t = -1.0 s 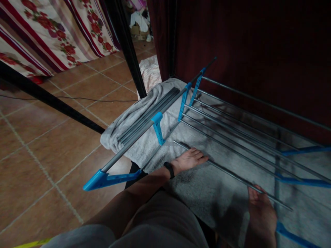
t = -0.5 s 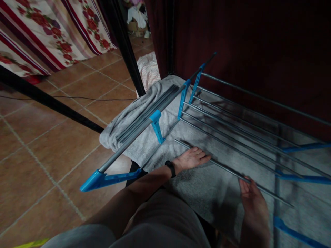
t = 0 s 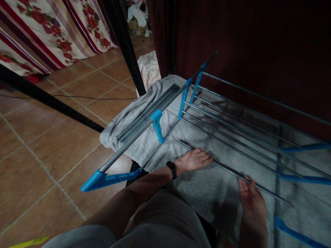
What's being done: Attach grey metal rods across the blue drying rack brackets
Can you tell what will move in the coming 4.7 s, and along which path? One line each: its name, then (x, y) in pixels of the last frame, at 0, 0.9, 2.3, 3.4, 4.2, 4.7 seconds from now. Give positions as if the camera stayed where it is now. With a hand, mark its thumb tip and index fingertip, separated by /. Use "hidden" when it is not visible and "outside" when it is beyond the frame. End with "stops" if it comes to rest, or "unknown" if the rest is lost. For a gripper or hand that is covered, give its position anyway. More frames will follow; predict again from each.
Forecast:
grey metal rod: (228, 170) (224, 165) (209, 154) (209, 155) (211, 158) (218, 163)
left hand: (204, 160)/(213, 165) (203, 160)/(202, 160) (192, 142)/(189, 143) (183, 138)/(184, 139) (186, 140)/(183, 141) (176, 133)/(177, 135)
right hand: (251, 180)/(249, 181) (250, 179)/(248, 181) (267, 186)/(264, 189) (269, 191)/(269, 193) (266, 192)/(268, 196) unknown

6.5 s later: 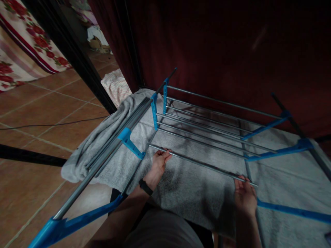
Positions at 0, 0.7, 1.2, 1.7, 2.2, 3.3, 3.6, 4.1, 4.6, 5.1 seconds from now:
grey metal rod: (200, 164) (199, 163) (200, 161) (191, 156) (191, 156) (193, 156) (192, 156) (194, 156) (190, 141) (249, 100)
left hand: (169, 152)/(165, 151) (170, 152)/(166, 151) (176, 153)/(172, 151) (182, 154)/(179, 152) (188, 155)/(184, 154) (189, 156)/(185, 155) (188, 156)/(186, 155) (193, 154)/(188, 154) (205, 154)/(206, 153) (202, 143)/(208, 132)
right hand: (245, 181)/(247, 182) (242, 178)/(245, 181) (226, 173)/(228, 172) (216, 164)/(217, 165) (219, 163)/(216, 163) (219, 164)/(217, 166) (218, 164)/(217, 165) (224, 171)/(223, 170) (216, 171)/(218, 165) (210, 169)/(206, 166)

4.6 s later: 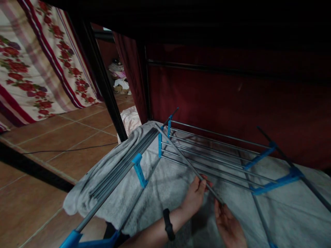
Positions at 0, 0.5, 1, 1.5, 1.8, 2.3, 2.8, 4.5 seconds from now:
grey metal rod: (192, 169) (232, 133) (208, 177) (197, 190) (196, 192) (197, 187) (197, 185) (203, 188)
left hand: (207, 181)/(208, 181) (202, 169)/(206, 159) (198, 180)/(203, 179) (192, 191)/(198, 193) (191, 194)/(196, 193) (175, 183)/(175, 183) (167, 175)/(168, 175) (171, 172)/(164, 175)
right hand: (223, 205)/(224, 198) (214, 200)/(210, 197) (224, 198)/(223, 196) (243, 202)/(243, 204) (247, 203)/(249, 209) (252, 202)/(255, 207) (254, 203)/(256, 210) (254, 206)/(256, 213)

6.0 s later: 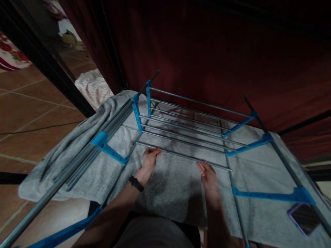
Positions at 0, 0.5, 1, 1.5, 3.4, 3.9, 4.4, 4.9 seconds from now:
left hand: (161, 148)/(154, 150) (171, 151)/(164, 153) (171, 150)/(164, 153) (171, 150)/(165, 152) (149, 145)/(151, 148) (143, 142)/(143, 149) (147, 144)/(145, 149) (163, 152)/(158, 153)

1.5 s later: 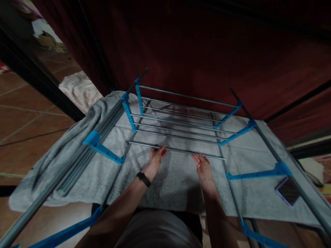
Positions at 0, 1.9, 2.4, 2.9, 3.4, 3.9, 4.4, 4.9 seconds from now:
left hand: (166, 146)/(160, 148) (144, 143)/(146, 146) (137, 141)/(138, 147) (142, 142)/(140, 147) (159, 149)/(154, 149) (159, 149)/(153, 149) (165, 148)/(159, 149) (165, 147)/(160, 149)

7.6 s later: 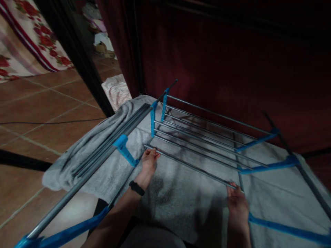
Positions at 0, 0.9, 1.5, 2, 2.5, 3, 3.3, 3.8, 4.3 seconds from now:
left hand: (157, 147)/(153, 152) (167, 157)/(162, 156) (170, 159)/(167, 157) (180, 162)/(175, 163) (184, 170)/(186, 172) (181, 173)/(188, 172) (181, 173)/(190, 173) (183, 174)/(189, 174) (185, 177)/(190, 173)
right hand: (235, 186)/(237, 188) (232, 182)/(237, 188) (229, 183)/(232, 187) (224, 182)/(226, 184) (215, 178)/(218, 180) stops

